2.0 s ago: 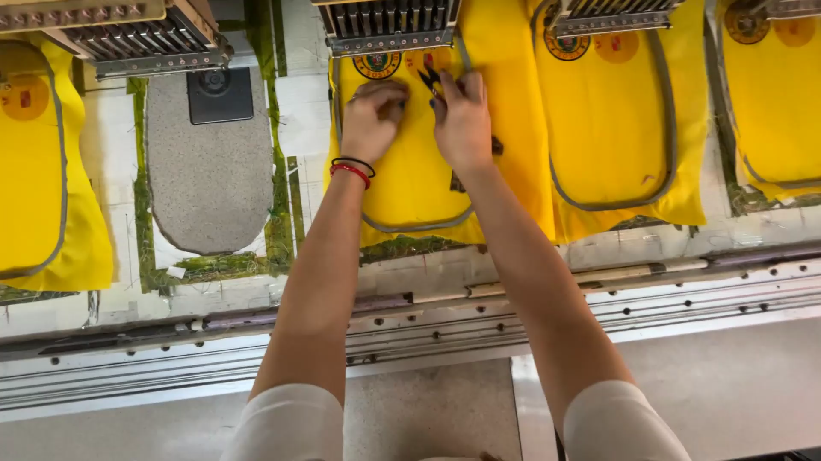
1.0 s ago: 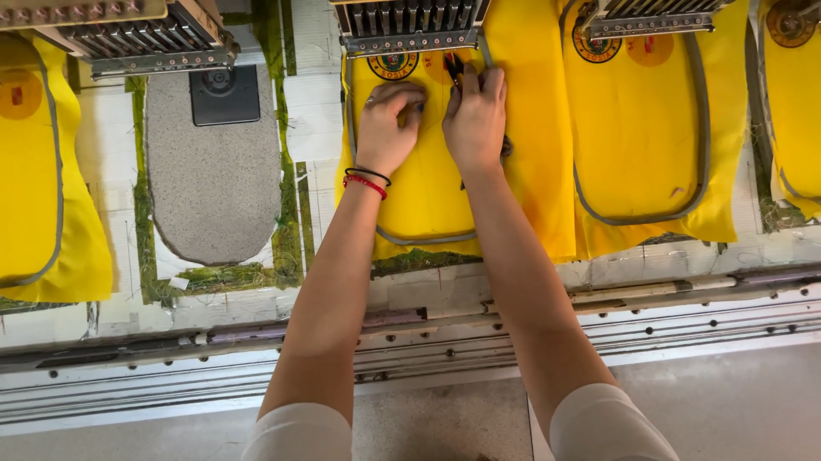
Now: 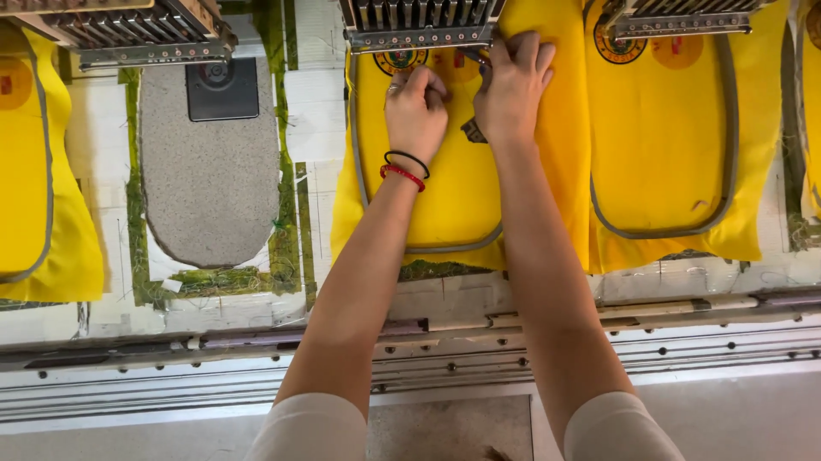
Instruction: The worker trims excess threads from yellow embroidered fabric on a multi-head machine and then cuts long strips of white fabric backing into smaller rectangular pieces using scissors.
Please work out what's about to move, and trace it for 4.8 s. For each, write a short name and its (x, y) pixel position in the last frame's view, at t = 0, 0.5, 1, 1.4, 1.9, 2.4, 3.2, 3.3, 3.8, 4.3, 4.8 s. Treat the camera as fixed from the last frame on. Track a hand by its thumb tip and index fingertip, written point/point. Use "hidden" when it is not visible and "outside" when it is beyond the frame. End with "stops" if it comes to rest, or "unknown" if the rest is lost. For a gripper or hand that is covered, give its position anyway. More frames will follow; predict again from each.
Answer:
left hand: (425, 98)/(439, 97) (424, 100)/(439, 96) (422, 101)/(439, 98) (423, 100)/(440, 97) (424, 100)/(440, 97) (424, 101)/(440, 98) (443, 85)/(458, 47) (439, 92)/(448, 86) (451, 82)/(461, 52) (437, 88)/(446, 88) (437, 87)/(446, 86)
right hand: (500, 78)/(492, 49) (489, 78)/(492, 58) (493, 70)/(494, 47) (493, 71)/(493, 48) (496, 70)/(492, 42) (492, 69)/(487, 42) (494, 71)/(495, 46) (492, 72)/(494, 47) (499, 67)/(496, 39) (495, 64)/(494, 40) (486, 67)/(487, 48)

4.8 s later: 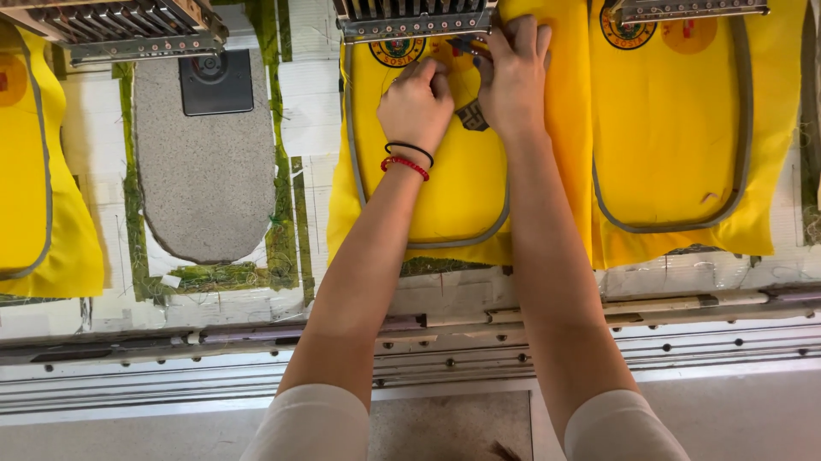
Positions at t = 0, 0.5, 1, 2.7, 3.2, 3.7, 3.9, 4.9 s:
left hand: (434, 78)/(443, 77) (430, 77)/(442, 71) (430, 76)/(443, 72) (429, 60)/(428, 31) unknown

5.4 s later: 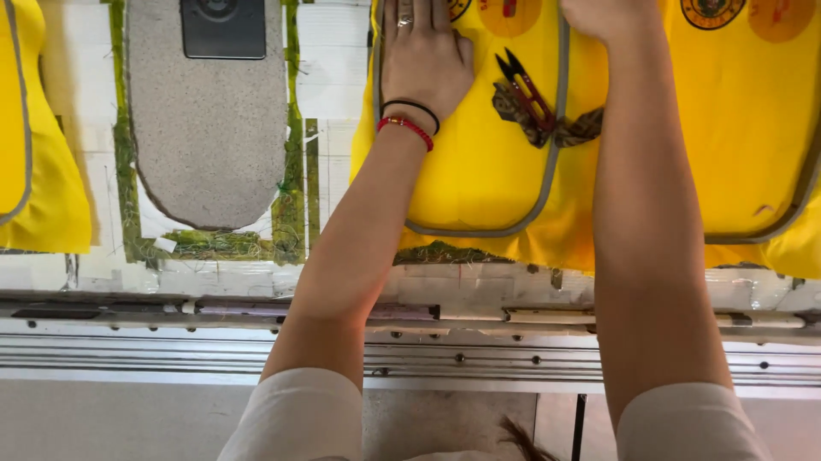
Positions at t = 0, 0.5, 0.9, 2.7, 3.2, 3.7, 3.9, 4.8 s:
red and black thread snips with a tied cloth strip: (527, 92) (527, 92) (527, 92) (527, 92) (537, 95) (550, 42) (538, 35) (535, 22)
left hand: (461, 33)/outside (465, 31)/outside (468, 30)/outside (468, 28)/outside (501, 44)/(480, 36) (473, 12)/(481, 9) (469, 12)/(480, 7) (466, 57)/(482, 56)

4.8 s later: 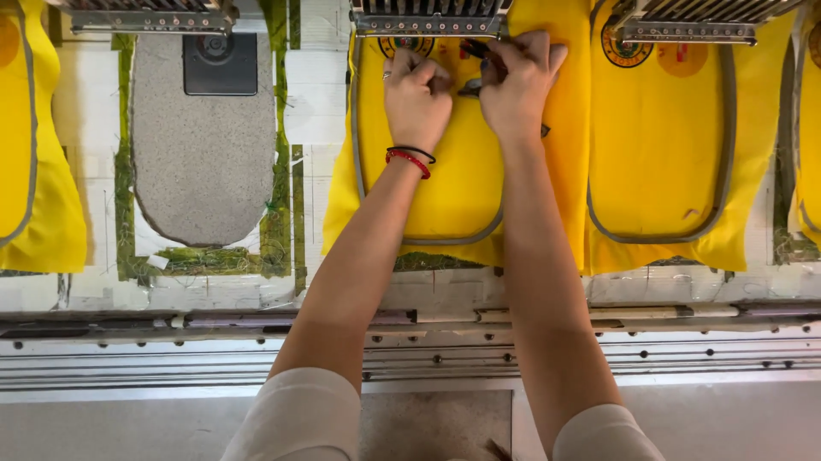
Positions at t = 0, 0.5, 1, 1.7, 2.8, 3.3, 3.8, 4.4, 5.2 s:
red and black thread snips with a tied cloth strip: (488, 59) (486, 64) (486, 67) (493, 64) (553, 100) (408, 245) (394, 261) stops
left hand: (430, 89)/(444, 88) (437, 82)/(450, 67) (446, 85)/(461, 66) (446, 120)/(459, 86) (506, 96)/(494, 45) (256, 182)/(259, 168) outside outside/(2, 46) (49, 52)/(46, 50)
right hand: (495, 62)/(490, 41) (497, 67)/(487, 48) (493, 75)/(485, 51) (503, 75)/(495, 51) (553, 111)/(547, 89) (394, 257)/(403, 230) (372, 268)/(388, 244) (384, 266)/(396, 246) (382, 266)/(390, 246)

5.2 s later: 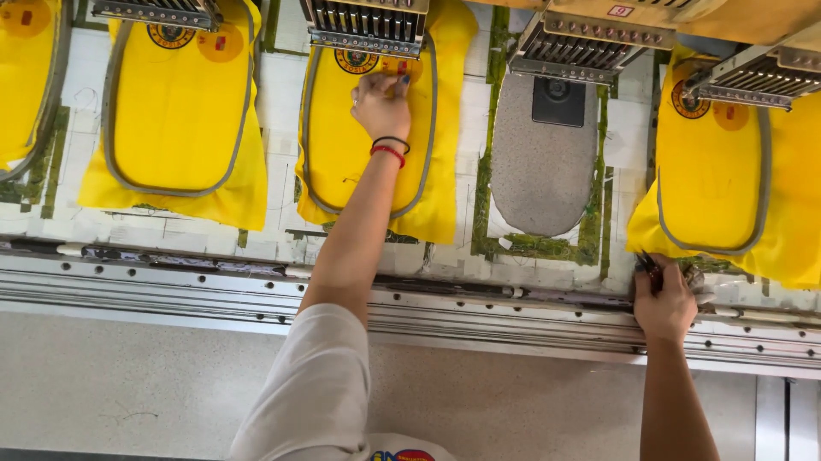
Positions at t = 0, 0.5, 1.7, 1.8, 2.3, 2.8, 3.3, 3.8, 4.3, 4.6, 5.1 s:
red and black thread snips with a tied cloth strip: (650, 270) (563, 205) (421, 90) (422, 89) (416, 84) (418, 80) (410, 78) (425, 74) (416, 79) stops
left hand: (403, 83)/(403, 81) (366, 103)/(369, 105) (367, 114)/(371, 110) (374, 111)/(380, 103) (376, 111)/(382, 104) (397, 100)/(397, 71) (383, 98)/(389, 76) (409, 99)/(405, 72) (389, 100)/(395, 86) (398, 107)/(404, 75) (392, 112)/(401, 75)
right hand: (643, 273)/(653, 256) (558, 208)/(564, 191) (418, 95)/(424, 81) (418, 93)/(422, 78) (418, 85)/(415, 76) (421, 84)/(419, 70) (411, 82)/(413, 68) (429, 79)/(425, 63) (417, 85)/(419, 72) stops

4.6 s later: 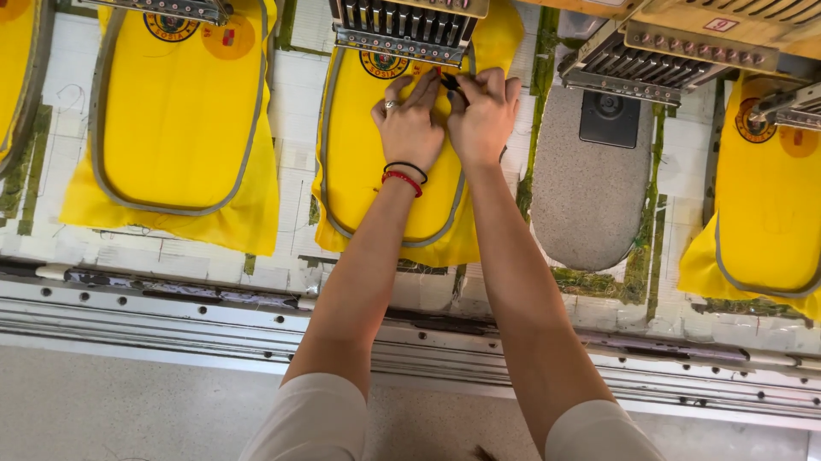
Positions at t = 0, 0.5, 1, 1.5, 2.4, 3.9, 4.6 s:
red and black thread snips with a tied cloth strip: (454, 86) (453, 88) (458, 83) (477, 151) (509, 267) (440, 84) (432, 66)
left hand: (430, 115)/(440, 78) (422, 120)/(436, 79) (381, 102)/(377, 62) (412, 112)/(424, 85) (398, 98)/(401, 92) (384, 36)/(408, 31) (391, 42)/(411, 40)
right hand: (455, 92)/(457, 76) (453, 88)/(453, 77) (462, 88)/(461, 74) (476, 128)/(480, 106) (505, 271)/(512, 256) (443, 94)/(446, 65) (436, 78)/(436, 49)

